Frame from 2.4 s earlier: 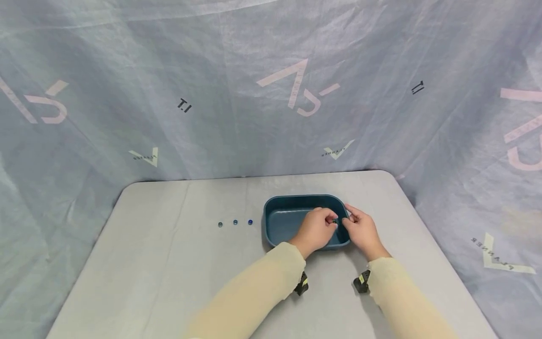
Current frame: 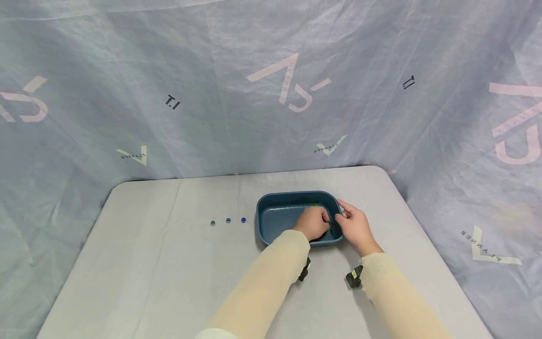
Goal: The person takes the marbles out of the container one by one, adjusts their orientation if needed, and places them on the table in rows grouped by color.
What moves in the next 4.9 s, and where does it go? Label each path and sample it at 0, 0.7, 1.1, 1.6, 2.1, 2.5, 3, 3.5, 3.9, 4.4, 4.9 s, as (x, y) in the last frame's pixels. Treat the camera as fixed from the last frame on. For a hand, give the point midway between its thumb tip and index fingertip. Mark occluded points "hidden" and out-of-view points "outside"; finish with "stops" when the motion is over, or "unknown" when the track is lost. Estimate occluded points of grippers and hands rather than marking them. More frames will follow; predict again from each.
blue glass marble: hidden (321, 217) (309, 221) (288, 226) (244, 222) (218, 225) (195, 217) (194, 219) (197, 224) stops
left hand: (329, 224) (321, 220) (312, 223) (289, 228) (245, 224) (218, 226) (194, 218) (193, 220) (197, 223) stops

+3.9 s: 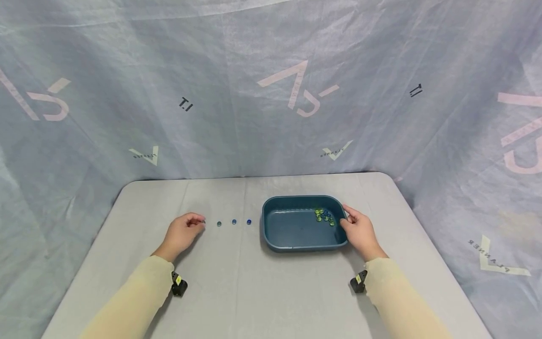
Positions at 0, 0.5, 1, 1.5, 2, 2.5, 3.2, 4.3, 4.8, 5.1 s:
left hand: (204, 223) (204, 226) (204, 227) (204, 226) (204, 221) (241, 212) (304, 216) (330, 211) (326, 215) (329, 218)

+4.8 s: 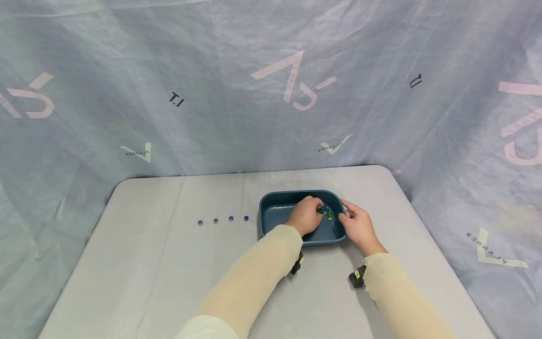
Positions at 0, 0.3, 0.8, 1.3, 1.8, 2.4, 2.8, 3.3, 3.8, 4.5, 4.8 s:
blue glass marble: hidden hidden hidden hidden hidden (324, 205) (325, 208) (317, 214) (292, 226) (232, 221) (211, 214)
left hand: (325, 211) (327, 214) (327, 214) (325, 213) (322, 216) (326, 207) (326, 209) (320, 216) (294, 229) (234, 222) (211, 215)

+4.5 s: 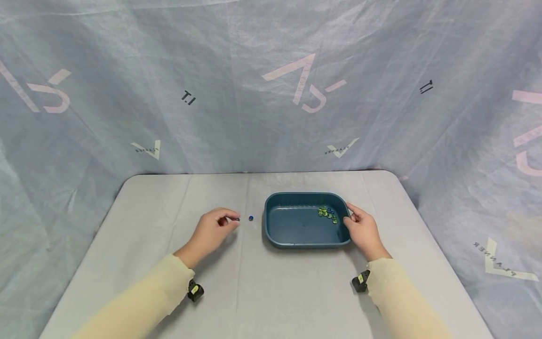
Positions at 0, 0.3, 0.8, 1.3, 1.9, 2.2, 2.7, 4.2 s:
blue glass marble: (238, 220) (217, 212) (187, 204) (188, 211) (190, 219) stops
left hand: (240, 221) (217, 213) (187, 204) (187, 212) (189, 218) (190, 220) (192, 221) (191, 215)

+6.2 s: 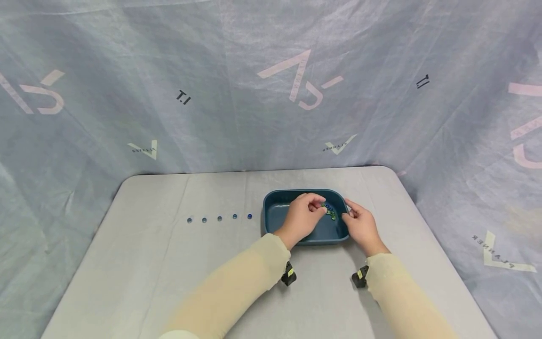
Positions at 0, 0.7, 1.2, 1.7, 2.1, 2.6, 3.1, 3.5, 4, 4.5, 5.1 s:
dark blue glass marble: hidden hidden hidden hidden hidden hidden hidden (333, 209) (335, 207) (310, 211) (260, 223)
left hand: (328, 206) (334, 206) (334, 206) (336, 210) (336, 212) (332, 211) (331, 216) (334, 209) (337, 207) (313, 212) (262, 225)

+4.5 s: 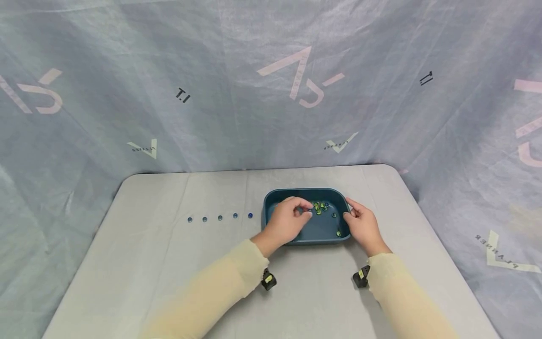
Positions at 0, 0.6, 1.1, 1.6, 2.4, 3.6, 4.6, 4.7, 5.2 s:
dark blue glass marble: (311, 210) (260, 223) (219, 216) (183, 215) (171, 215) (176, 220) stops
left hand: (314, 211) (262, 224) (220, 216) (182, 215) (169, 215) (175, 219) (234, 212) (245, 216) (283, 214)

